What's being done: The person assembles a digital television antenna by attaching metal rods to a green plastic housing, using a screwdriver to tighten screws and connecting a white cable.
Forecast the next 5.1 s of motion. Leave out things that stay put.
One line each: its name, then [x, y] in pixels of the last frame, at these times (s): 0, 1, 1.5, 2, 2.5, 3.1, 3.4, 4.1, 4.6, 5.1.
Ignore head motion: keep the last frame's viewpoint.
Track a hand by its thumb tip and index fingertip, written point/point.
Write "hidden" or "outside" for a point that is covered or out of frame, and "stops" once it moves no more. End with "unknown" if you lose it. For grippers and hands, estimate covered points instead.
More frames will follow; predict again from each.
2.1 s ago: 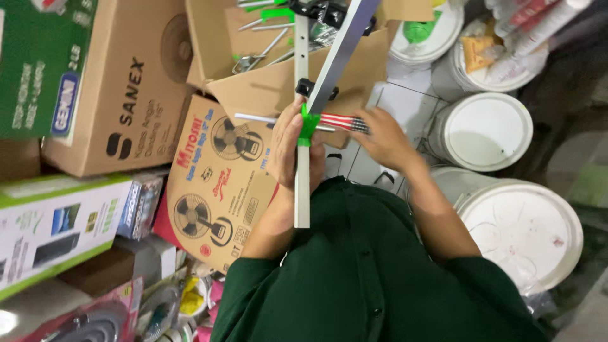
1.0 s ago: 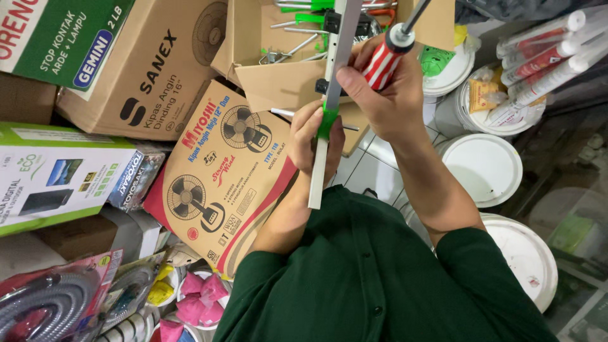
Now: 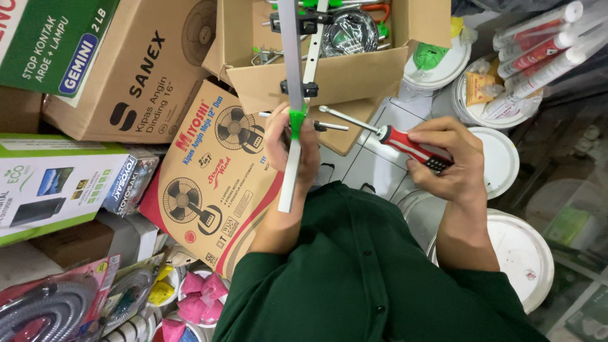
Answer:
aluminium antenna frame with green joint: [296, 105] [297, 103] [306, 104] [310, 103] [310, 105] [315, 108] [316, 109] stops
screwdriver with American flag handle: [399, 141] [385, 139] [400, 126] [403, 127] [405, 126] [406, 129] [405, 130] [408, 132] [404, 133] [409, 136]
left hand: [309, 121]/[287, 112] [295, 123]/[283, 112] [312, 119]/[294, 110] [315, 119]/[298, 110] [316, 122]/[298, 115] [320, 125]/[302, 116] [320, 126]/[304, 117] [322, 126]/[305, 119] stops
right hand: [408, 157]/[416, 134] [400, 155]/[401, 133] [422, 138]/[425, 116] [434, 137]/[433, 122] [446, 135]/[453, 116] [445, 135]/[456, 119] [449, 134]/[455, 121] [450, 136]/[460, 119] [444, 138]/[455, 120] [452, 149]/[464, 125]

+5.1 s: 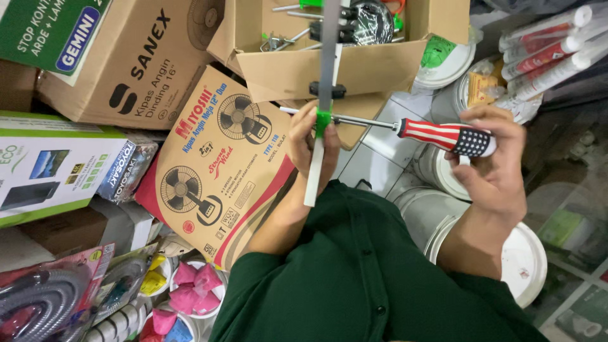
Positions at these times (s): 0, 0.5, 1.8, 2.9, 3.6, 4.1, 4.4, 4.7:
aluminium antenna frame with green joint: [324, 105] [326, 104] [328, 107] [337, 105] [356, 104] stops
screwdriver with American flag handle: [418, 131] [418, 133] [421, 131] [432, 132] [441, 127] stops
left hand: [330, 121]/[313, 113] [331, 121]/[313, 113] [333, 122]/[317, 114] [344, 121]/[326, 110] [333, 123]/[344, 102] [344, 110]/[344, 103] [338, 105]/[341, 102] [338, 108]/[341, 103]
right hand: [462, 146]/[475, 121] [462, 147]/[470, 126] [466, 139]/[474, 123] [466, 152]/[485, 126] [495, 135]/[490, 127] [472, 152]/[503, 132] [485, 138]/[485, 123] [483, 136]/[495, 125]

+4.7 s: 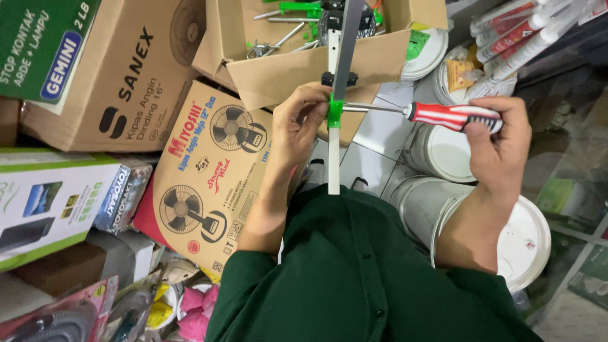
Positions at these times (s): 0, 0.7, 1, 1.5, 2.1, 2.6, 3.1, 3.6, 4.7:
aluminium antenna frame with green joint: [337, 99] [342, 101] [342, 102] [330, 91] [231, 97] [197, 160] [173, 161] [167, 143] [196, 100]
screwdriver with American flag handle: [426, 113] [432, 118] [428, 121] [411, 123] [440, 124] [307, 140] [249, 138] [354, 69] [280, 23]
left hand: [325, 105]/[328, 100] [330, 109]/[332, 102] [330, 109]/[332, 103] [335, 107]/[321, 82] [220, 96]/[210, 71] [171, 161]/[167, 136] [153, 165]/[157, 144] [146, 151]/[154, 122] [191, 124]/[185, 92]
right hand: [468, 116]/[478, 104] [469, 128]/[479, 112] [472, 130]/[476, 115] [441, 141]/[445, 115] [440, 145]/[438, 119] [323, 156]/[317, 132] [271, 156]/[256, 133] [368, 94]/[370, 71] [293, 37]/[289, 14]

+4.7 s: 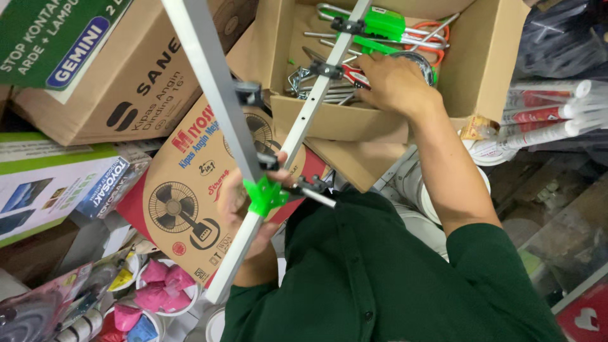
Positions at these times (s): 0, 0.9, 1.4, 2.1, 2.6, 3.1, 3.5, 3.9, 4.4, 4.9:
aluminium antenna frame with green joint: [270, 185] [266, 191] [274, 188] [280, 175] [278, 174] [263, 152] [273, 154] [277, 149] stops
green housing with metal dipole loops: [384, 23] [384, 23] [382, 22] [380, 20] [403, 14] [439, 15] outside outside outside [533, 14]
left hand: [266, 220]/[256, 166] [268, 210]/[263, 170] [280, 201]/[279, 172] [279, 184]/[274, 162] [275, 182]/[275, 152] [264, 159]/[264, 134] [280, 162]/[277, 136] [285, 158]/[280, 134] [286, 157]/[281, 133] [289, 157]/[285, 132]
right hand: [359, 93]/[361, 67] [311, 217]/[307, 196] [407, 145]/[401, 132] [391, 39]/[398, 9] [416, 35]/[415, 4] [451, 35]/[449, 8] [493, 8]/outside outside outside outside

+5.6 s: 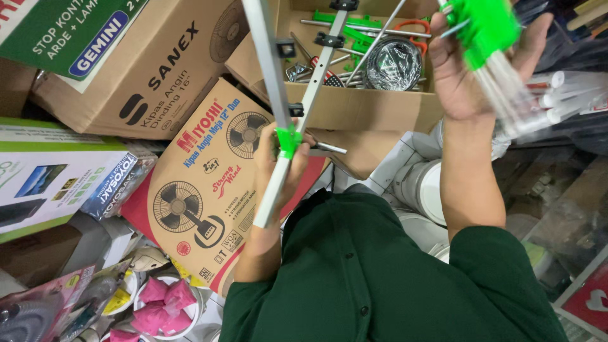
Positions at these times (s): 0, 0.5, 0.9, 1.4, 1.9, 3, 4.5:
aluminium antenna frame with green joint: [289, 135] [313, 142] [322, 148] [250, 132] [262, 136] [332, 161] [341, 163]
green housing with metal dipole loops: [485, 27] [399, 69] [349, 65] [411, 33] [406, 44] [339, 89] [348, 92]
left hand: [305, 145]/[292, 121] [325, 156]/[307, 128] [326, 163]/[314, 139] [246, 135]/[252, 110] [270, 143]/[267, 116] [332, 174]/[331, 149] [350, 175]/[339, 156]
right hand: [544, 24]/[489, 1] [410, 69]/[399, 22] [349, 74]/[335, 31] [420, 4]/[408, 6] [416, 30]/[408, 9] [339, 112]/[328, 65] [377, 164]/[363, 142]

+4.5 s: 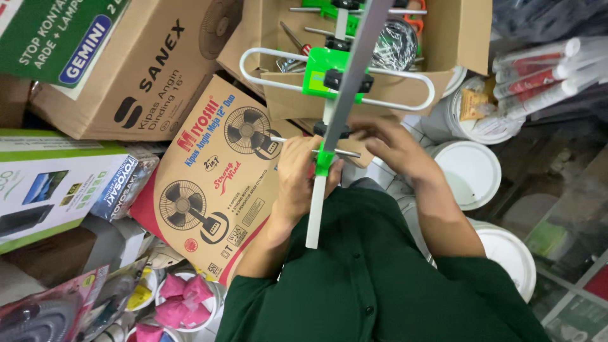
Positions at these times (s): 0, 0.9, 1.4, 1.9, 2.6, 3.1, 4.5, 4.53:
aluminium antenna frame with green joint: [329, 147] [329, 140] [334, 147] [310, 150] [247, 122] [228, 133] stops
green housing with metal dipole loops: [333, 75] [344, 74] [342, 71] [324, 73] [260, 50] [238, 82] [242, 90] [242, 91]
left hand: [339, 159]/[326, 140] [337, 163]/[340, 97] [332, 137]/[336, 84] [318, 98]/[320, 69] [275, 71]/[249, 47] [256, 102]/[238, 86] [258, 108]/[235, 88] [258, 108]/[236, 88]
right hand: [368, 148]/[355, 127] [336, 112]/[329, 103] [342, 112]/[330, 95] [328, 117]/[325, 105] [372, 80]/[374, 63] [368, 87]/[371, 64] [348, 81]/[346, 81] [349, 80]/[347, 79]

